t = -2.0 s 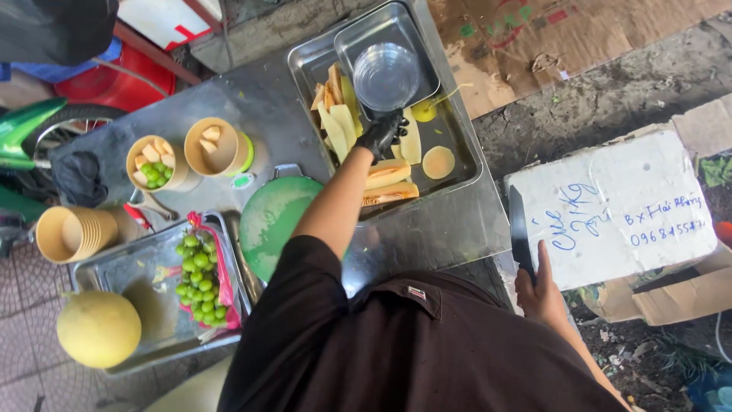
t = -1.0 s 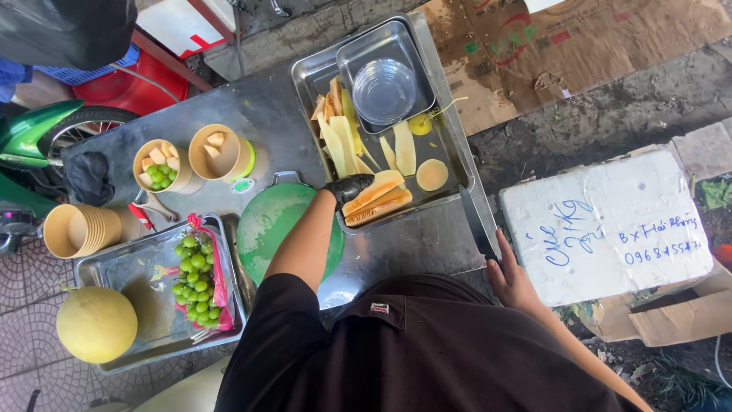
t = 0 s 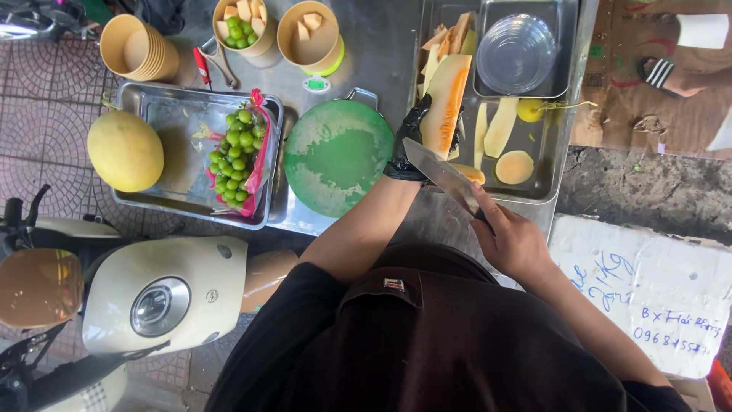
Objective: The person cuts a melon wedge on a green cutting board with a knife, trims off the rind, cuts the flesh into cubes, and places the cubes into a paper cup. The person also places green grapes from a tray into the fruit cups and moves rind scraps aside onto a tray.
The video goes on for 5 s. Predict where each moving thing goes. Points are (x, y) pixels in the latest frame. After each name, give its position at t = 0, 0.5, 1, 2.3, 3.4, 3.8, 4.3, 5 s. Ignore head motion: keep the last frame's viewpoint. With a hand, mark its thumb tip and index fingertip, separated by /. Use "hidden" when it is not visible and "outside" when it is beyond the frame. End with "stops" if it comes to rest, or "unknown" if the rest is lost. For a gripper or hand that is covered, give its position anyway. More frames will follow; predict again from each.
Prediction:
large knife with black handle: (448, 181) (406, 137) (364, 102) (471, 160) (433, 157) (428, 148) (430, 136) (430, 140)
yellow melon wedge: (444, 105) (424, 105) (385, 109) (418, 119) (459, 95) (458, 102) (453, 111) (447, 127)
left hand: (432, 106)/(458, 100) (408, 107)/(426, 101) (375, 108)/(388, 102) (402, 114)/(419, 114) (456, 65)/(479, 65) (466, 59)/(487, 58) (459, 46)/(484, 40) (451, 59)/(478, 58)
right hand: (474, 226)/(478, 183) (430, 184)/(431, 143) (385, 150)/(392, 111) (483, 158)/(475, 176) (456, 190)/(478, 138) (453, 185)/(469, 139) (452, 176)/(466, 135) (453, 184)/(463, 133)

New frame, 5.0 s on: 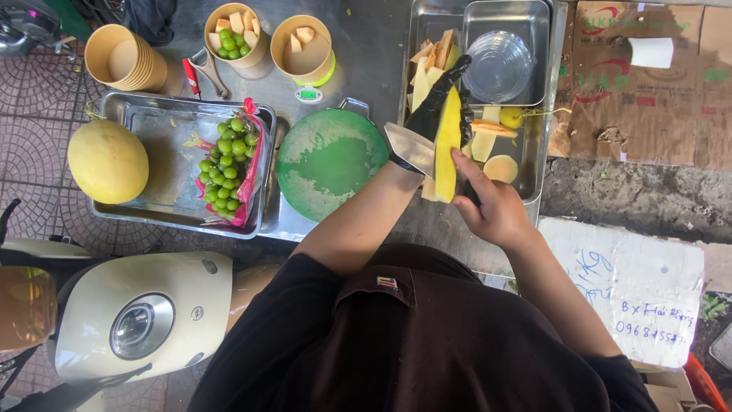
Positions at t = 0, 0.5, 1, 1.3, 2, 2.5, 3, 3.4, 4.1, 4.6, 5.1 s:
large knife with black handle: (428, 159) (429, 139) (425, 137) (430, 132) (455, 138) (469, 144) (426, 162) (417, 156) (419, 133) (426, 133) (472, 138)
yellow melon wedge: (444, 147) (442, 149) (437, 153) (440, 161) (417, 170) (406, 173) (408, 166) (406, 182) (408, 177) (406, 183) (396, 170)
wide strip of yellow melon rind: hidden (451, 146) (445, 150) (449, 158) (456, 129) stops
left hand: (443, 83)/(467, 83) (399, 86)/(438, 68) (436, 95)/(453, 88) (437, 97)/(453, 94) (433, 123)/(451, 126) (431, 132)/(444, 135) (422, 122)/(434, 124) (421, 121)/(439, 120) (405, 103)/(425, 99) (401, 113)/(420, 107) (399, 125)/(417, 118)
right hand: (452, 201)/(460, 152) (463, 187)/(474, 134) (450, 181)/(458, 136) (455, 178)/(466, 132) (478, 152)/(473, 191) (485, 159)/(487, 198) (444, 194)/(452, 158) (430, 179)/(434, 145) (435, 160)/(432, 144) (438, 157)/(439, 137) (483, 134)/(478, 164)

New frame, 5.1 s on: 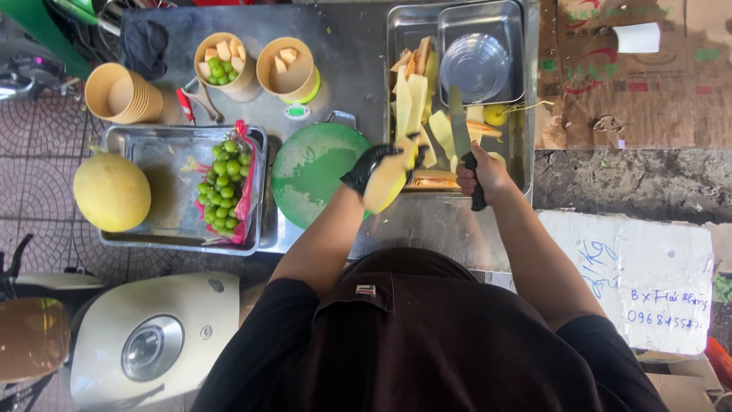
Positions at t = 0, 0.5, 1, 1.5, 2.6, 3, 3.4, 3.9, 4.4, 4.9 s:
large knife with black handle: (463, 143) (409, 182) (402, 170) (407, 154) (426, 131) (424, 132) (467, 138) (434, 178) (387, 181) (356, 181)
yellow melon wedge: (389, 180) (403, 140) (409, 142) (417, 156) (419, 169) (414, 180) (419, 177) (345, 170) (341, 182) (340, 176)
long strip of yellow melon rind: hidden hidden hidden hidden (435, 169) (434, 180) (508, 140) (469, 141) stops
left hand: (388, 136)/(405, 128) (391, 120)/(403, 115) (404, 118)/(418, 107) (414, 119)/(430, 118) (401, 147)/(406, 140) (413, 151)/(413, 142) (396, 171)/(393, 158) (347, 184)/(340, 148) (331, 206)/(327, 171) (322, 186)/(327, 174)
right hand: (474, 138)/(471, 168) (433, 212)/(441, 169) (428, 203)/(433, 165) (432, 195)/(436, 159) (450, 173)/(457, 140) (448, 171)/(456, 138) (480, 154)/(469, 162) (444, 177)/(441, 204) (386, 213)/(401, 188) (365, 215)/(365, 187)

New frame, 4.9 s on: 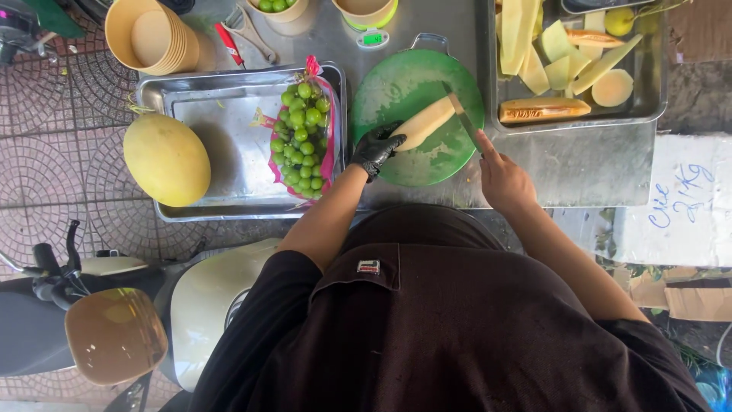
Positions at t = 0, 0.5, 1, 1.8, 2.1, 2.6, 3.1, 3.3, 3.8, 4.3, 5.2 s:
large knife with black handle: (468, 126) (452, 137) (446, 133) (428, 150) (422, 151) (474, 184) (439, 171) (434, 156) (421, 58) (484, 171) (453, 171)
left hand: (404, 137)/(402, 123) (400, 139)/(397, 125) (398, 143)/(397, 132) (395, 142)/(392, 135) (394, 142)/(390, 136) (396, 133)/(378, 111) (417, 137)/(414, 112) (404, 116)/(401, 94) outside (376, 132)/(387, 122) (438, 127)/(441, 106)
right hand: (481, 163)/(480, 131) (467, 168)/(464, 137) (464, 168)/(460, 135) (450, 180)/(442, 149) (446, 178)/(437, 146) (491, 207)/(487, 177) (454, 188)/(449, 159) (447, 171)/(442, 141) (436, 80)/(433, 43) (492, 197)/(497, 166) (465, 188)/(464, 160)

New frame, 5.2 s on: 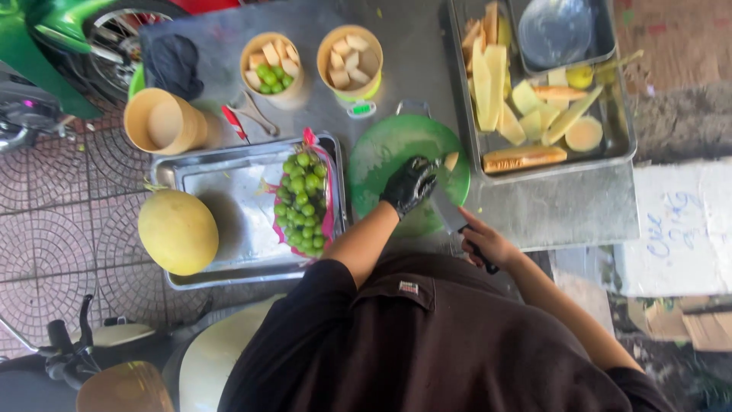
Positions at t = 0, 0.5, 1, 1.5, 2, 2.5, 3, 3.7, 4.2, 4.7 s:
large knife with black handle: (453, 217) (441, 168) (504, 218) (514, 220) (569, 218) (583, 214) (542, 166) (580, 161) (551, 134) (530, 139)
yellow melon wedge: (428, 175) (350, 68) (345, 56) stops
yellow melon wedge with exposed seeds: (524, 159) (524, 159) (524, 159) (524, 159) (524, 159) (520, 156) (541, 162) (593, 117) (567, 85) (551, 79)
left hand: (434, 179)/(436, 160) (372, 72)/(369, 59) (462, 175)/(471, 143) (401, 111)/(413, 105) (495, 129)/(494, 123) (471, 135)/(458, 148) (462, 148)/(463, 150) (459, 119)/(480, 120) (473, 80)/(484, 80) (469, 85)/(476, 82)
right hand: (466, 233)/(462, 206) (457, 194)/(453, 162) (514, 241)/(515, 212) (522, 247)/(526, 217) (567, 244)/(584, 215) (585, 240)/(597, 214) (566, 186)/(550, 168) (594, 182)/(568, 168) (575, 179)/(574, 151) (552, 178)/(546, 154)

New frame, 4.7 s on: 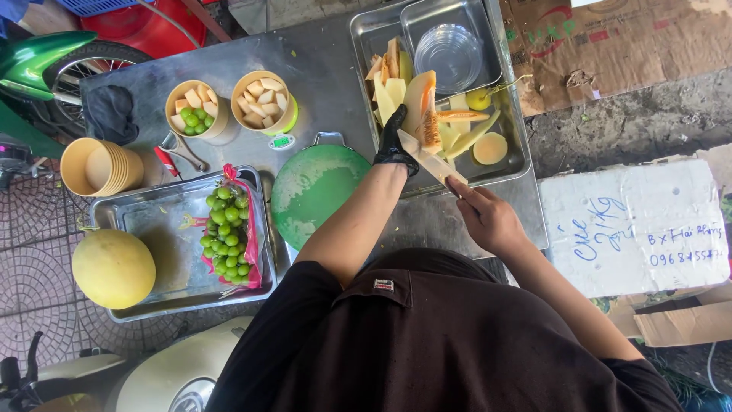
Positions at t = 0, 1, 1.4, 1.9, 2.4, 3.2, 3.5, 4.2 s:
large knife with black handle: (435, 165) (446, 127) (449, 121) (444, 112) (436, 127) (443, 128) (447, 127) (456, 122)
yellow melon wedge with exposed seeds: (422, 112) (457, 110) (458, 111) (458, 112) (448, 137) (434, 140) (459, 141) (448, 100)
orange strip of melon pulp with seeds: hidden hidden hidden hidden (448, 140) (445, 144) (447, 147) (451, 157)
left hand: (402, 107)/(414, 102) (415, 118)/(428, 111) (422, 126)/(432, 119) (421, 125)/(433, 116) (412, 143)/(426, 137) (400, 149)/(416, 146) (427, 140)/(438, 139) (419, 100)/(432, 96)
right hand: (460, 203)/(450, 179) (483, 159)/(471, 138) (480, 148)/(469, 130) (470, 138)/(463, 125) (469, 152)/(458, 138) (469, 138)/(456, 129) (480, 136)/(463, 126) (480, 151)/(496, 115)

